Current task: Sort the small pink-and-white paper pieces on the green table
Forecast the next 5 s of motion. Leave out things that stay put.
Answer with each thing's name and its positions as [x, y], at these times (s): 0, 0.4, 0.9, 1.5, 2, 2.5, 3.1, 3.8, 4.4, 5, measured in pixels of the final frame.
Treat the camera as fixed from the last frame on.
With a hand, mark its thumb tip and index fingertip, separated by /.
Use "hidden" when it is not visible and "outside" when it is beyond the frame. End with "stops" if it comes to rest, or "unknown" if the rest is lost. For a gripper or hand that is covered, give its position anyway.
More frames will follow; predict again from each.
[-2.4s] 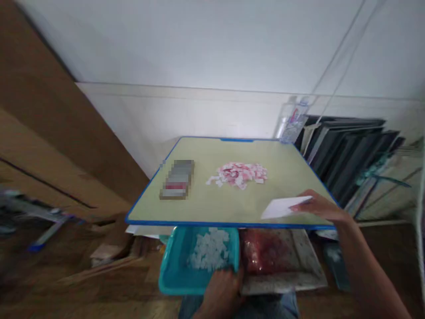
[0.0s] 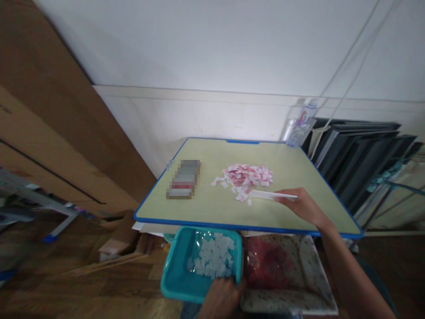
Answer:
white scraper card: [272, 195] [277, 204] [261, 215] [267, 206] [272, 205] [276, 205] [277, 207] [274, 207] [276, 210] [289, 208]
small white paper piece: [250, 202] [250, 202] [233, 214] [228, 214] stops
right hand: [277, 198]/[271, 196] [281, 206]/[275, 205] [266, 218]/[257, 216] [271, 209]/[263, 206] [275, 209]/[267, 207] [279, 210]/[272, 208] [279, 211]/[272, 209] [276, 211]/[270, 210] [279, 212]/[272, 212] [295, 215]/[289, 214]

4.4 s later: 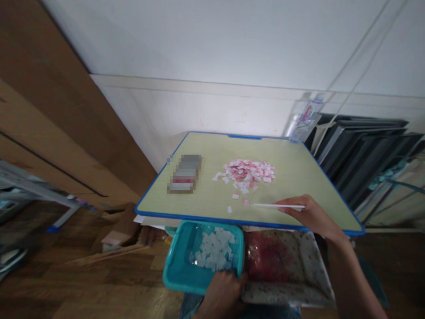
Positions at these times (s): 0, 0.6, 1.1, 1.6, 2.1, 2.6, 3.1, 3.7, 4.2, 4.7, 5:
white scraper card: [279, 206] [292, 205] [253, 208] [243, 204] [237, 215] [256, 199] [257, 199] [256, 199] [246, 212] [251, 211] [271, 188]
small white paper piece: [230, 209] [230, 209] [223, 207] [219, 210] [213, 221] hidden hidden hidden hidden hidden hidden
small white paper piece: [236, 196] [236, 196] [236, 196] [236, 196] [236, 196] [235, 197] [231, 205] [228, 210] [224, 216] hidden hidden
right hand: [282, 208]/[274, 208] [298, 211]/[291, 211] [260, 211]/[252, 210] [249, 210]/[245, 213] [243, 220]/[235, 220] [261, 204]/[254, 202] [261, 205]/[255, 204] [260, 206]/[254, 207] [253, 215]/[250, 221] [257, 216]/[255, 220] [274, 196]/[271, 195]

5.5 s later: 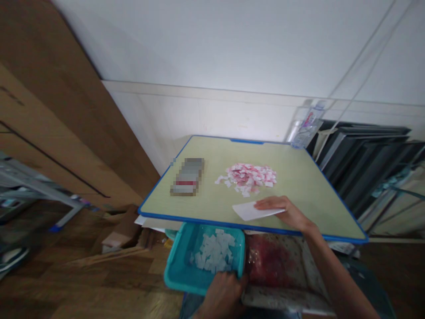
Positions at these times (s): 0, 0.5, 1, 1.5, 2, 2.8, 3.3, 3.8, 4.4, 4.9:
white scraper card: [256, 210] [286, 201] [289, 205] [288, 200] [285, 201] [277, 196] [280, 203] [273, 202] [278, 204] [270, 206]
right hand: [270, 213]/[257, 210] [288, 206]/[278, 203] [290, 206]/[280, 203] [291, 203]/[281, 199] [286, 202]/[277, 199] [283, 201]/[273, 198] [289, 208]/[278, 205] [282, 206]/[272, 205] [285, 208]/[275, 206] [280, 207]/[268, 206]

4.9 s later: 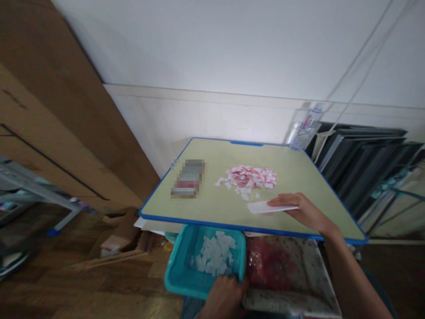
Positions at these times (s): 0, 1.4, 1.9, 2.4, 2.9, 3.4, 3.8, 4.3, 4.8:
white scraper card: [270, 207] [283, 209] [279, 202] [280, 196] [290, 199] [297, 202] [295, 203] stops
right hand: [280, 208]/[268, 207] [287, 209]/[277, 208] [281, 206]/[272, 203] [283, 200]/[278, 200] [292, 204]/[285, 202] [298, 205]/[289, 203] [296, 206]/[288, 204] stops

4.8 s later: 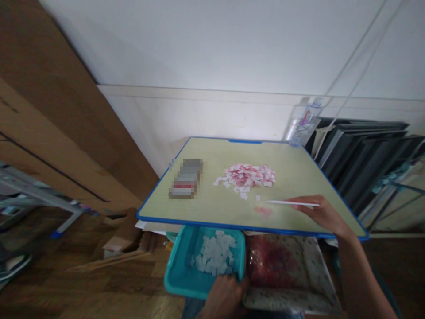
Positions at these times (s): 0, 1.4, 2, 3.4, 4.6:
white scraper card: [293, 203] [289, 199] [292, 200] [281, 190] [264, 199]
right hand: [294, 206]/[285, 204] [290, 202]/[283, 200] [294, 202]/[286, 201] [285, 194]/[280, 193] [270, 202]/[262, 199]

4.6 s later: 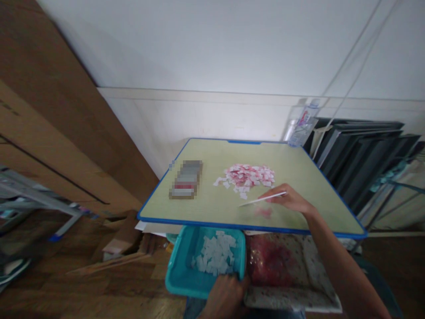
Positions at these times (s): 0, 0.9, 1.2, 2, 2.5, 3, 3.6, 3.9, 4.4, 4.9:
white scraper card: [264, 198] [287, 194] [294, 193] [288, 211] [294, 220] [265, 192] [281, 198] [286, 201] [291, 204] [260, 213]
small white paper piece: hidden [244, 195] [244, 195] [244, 195] [244, 195] [243, 196] [256, 199] [260, 201] [263, 203] [234, 218]
translucent pink scraps: [264, 213] [264, 213] [264, 213] [283, 233] hidden hidden hidden hidden hidden hidden

